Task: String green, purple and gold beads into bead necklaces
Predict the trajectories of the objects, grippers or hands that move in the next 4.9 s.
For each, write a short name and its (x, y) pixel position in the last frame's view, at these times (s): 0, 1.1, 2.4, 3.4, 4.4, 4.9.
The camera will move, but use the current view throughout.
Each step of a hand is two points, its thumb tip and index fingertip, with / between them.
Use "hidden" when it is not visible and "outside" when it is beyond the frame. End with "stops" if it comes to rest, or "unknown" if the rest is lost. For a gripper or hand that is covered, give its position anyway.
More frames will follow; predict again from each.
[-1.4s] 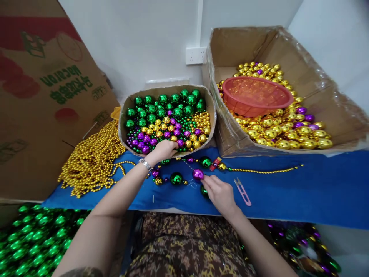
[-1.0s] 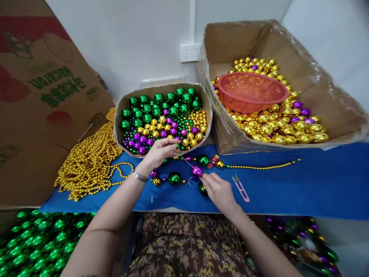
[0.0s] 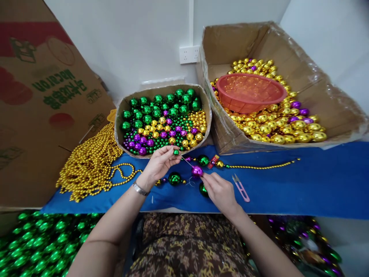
small green bead: (176, 152) (186, 168) (185, 167) (190, 164) (189, 162) (187, 166)

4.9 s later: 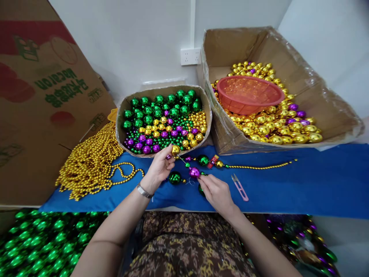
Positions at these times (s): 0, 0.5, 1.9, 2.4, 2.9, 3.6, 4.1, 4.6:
long beading needle: (185, 162) (186, 162) (176, 159) (178, 159) hidden hidden hidden hidden
medium purple bead: (195, 173) (195, 173) (194, 177) (195, 176) (209, 163) (218, 175) (198, 174) (204, 173)
small green bead: (187, 165) (188, 165) (187, 170) (188, 169) (204, 157) hidden hidden hidden
small purple bead: (168, 157) hidden (171, 151) (174, 151) (193, 143) hidden hidden hidden
medium gold bead: (175, 151) (177, 153) (181, 165) (182, 163) (196, 150) (215, 165) (206, 165) (202, 165)
left hand: (173, 145)/(173, 148) (179, 153)/(178, 148) (170, 149)/(172, 149) (174, 150)/(174, 148) (189, 136)/(181, 131) (214, 157)/(214, 155) (213, 159)/(212, 159) (202, 159)/(201, 155)
right hand: (200, 180)/(197, 178) (200, 179)/(197, 178) (201, 182)/(198, 171) (203, 181)/(199, 170) (218, 170)/(214, 156) (222, 180)/(222, 170) (200, 178)/(202, 169) (207, 178)/(208, 168)

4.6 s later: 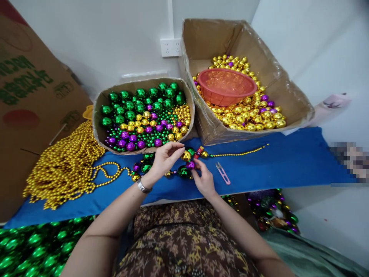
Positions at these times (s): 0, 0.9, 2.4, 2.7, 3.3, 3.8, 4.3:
long beading needle: hidden hidden (265, 136) (245, 133) (224, 140) (205, 139) (208, 138)
partly strung bead necklace: (168, 173) (168, 173) (143, 166) (145, 172) (145, 183) stops
medium purple bead: (191, 165) (192, 163) (163, 169) (166, 178) stops
medium gold bead: (186, 156) (198, 157) (175, 173) stops
left hand: (186, 150)/(185, 146) (208, 136)/(207, 138) (154, 171)/(157, 169) (166, 182)/(163, 173) (173, 163)/(175, 159) (160, 138)/(161, 136) (163, 141)/(162, 136)
right hand: (193, 169)/(193, 159) (203, 155)/(199, 149) (252, 145)/(251, 148) (242, 145)/(239, 146) (218, 154)/(217, 155) (213, 158)/(207, 157) (218, 155)/(212, 152)

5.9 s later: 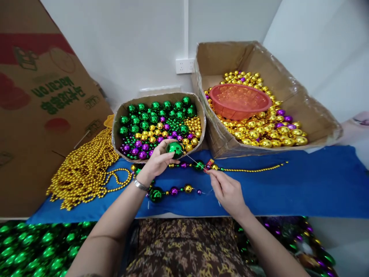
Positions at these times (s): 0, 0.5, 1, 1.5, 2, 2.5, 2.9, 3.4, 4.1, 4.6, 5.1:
long beading needle: (196, 163) (197, 168) (194, 174) (194, 177) (190, 161) (199, 156) (197, 156) (195, 159) (202, 172) (203, 160) (195, 163)
large green bead: (175, 151) (180, 158) (180, 166) (183, 170) (198, 169) (207, 165) (205, 164) (203, 166) (202, 183) stops
left hand: (175, 153)/(175, 141) (184, 166)/(183, 147) (186, 172)/(183, 156) (190, 179)/(188, 160) (189, 131)/(191, 130) (194, 127)/(196, 125) (186, 143)/(187, 141) (185, 147)/(186, 145) (196, 172)/(198, 173) (176, 152)/(177, 151) (178, 147)/(176, 145)
right hand: (212, 176)/(206, 172) (209, 177)/(204, 172) (206, 182)/(200, 179) (203, 183)/(198, 181) (209, 178)/(205, 178) (216, 174)/(211, 174) (214, 176)/(210, 174) (213, 177)/(208, 174) (210, 180)/(206, 175) (208, 175)/(202, 174) (206, 177)/(200, 175)

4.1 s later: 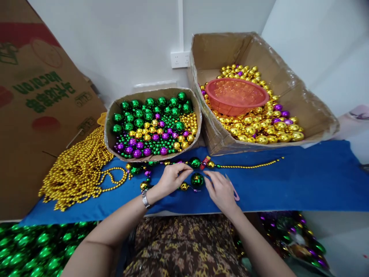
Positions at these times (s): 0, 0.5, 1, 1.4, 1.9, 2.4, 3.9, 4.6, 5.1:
long beading needle: (197, 170) (198, 158) (190, 161) (186, 164) (189, 169) (186, 161) (188, 156) (182, 159) (181, 160)
medium purple bead: hidden hidden hidden (172, 149) (179, 159) (194, 169) (196, 166) (192, 169) (192, 170)
left hand: (191, 171)/(194, 171) (172, 150)/(172, 149) (172, 145)/(171, 142) (169, 143)/(170, 144) (181, 158)/(178, 155) (167, 144)/(170, 143) (178, 148)/(181, 143) (172, 153)/(174, 145) (171, 153)/(174, 146)
right hand: (206, 178)/(202, 172) (203, 173)/(197, 172) (201, 175)/(195, 173) (198, 178)/(193, 175) (197, 179)/(192, 176) (200, 177)/(196, 175) (202, 175)/(198, 174) (199, 177)/(194, 175) (200, 178)/(195, 174)

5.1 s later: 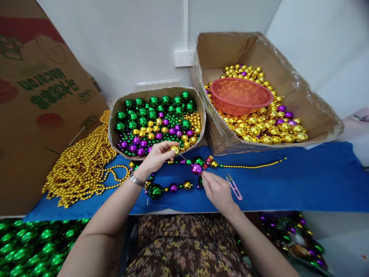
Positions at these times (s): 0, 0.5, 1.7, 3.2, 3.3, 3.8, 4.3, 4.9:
medium purple bead: (197, 169) (197, 169) (195, 170) (201, 172) (202, 172) (197, 174) (197, 174) (220, 176)
small green bead: (189, 162) (189, 162) (188, 165) (195, 164) (196, 164) (190, 167) (189, 167) (214, 172)
medium gold bead: (174, 151) (174, 151) (178, 157) (189, 157) (190, 157) (182, 161) (181, 162) (207, 168)
small purple bead: hidden hidden hidden hidden hidden (158, 145) (170, 154) (199, 163)
left hand: (176, 152)/(179, 144) (175, 152)/(179, 144) (183, 159)/(182, 152) (123, 143)/(123, 145) (122, 143)/(123, 144) (157, 144)/(159, 140) (169, 154)/(172, 149) (203, 165)/(200, 160)
right hand: (204, 177)/(199, 173) (204, 177)/(199, 173) (202, 177)/(198, 175) (206, 174)/(207, 172) (207, 175)/(209, 172) (203, 176)/(204, 174) (204, 177)/(204, 175) (225, 176)/(224, 171)

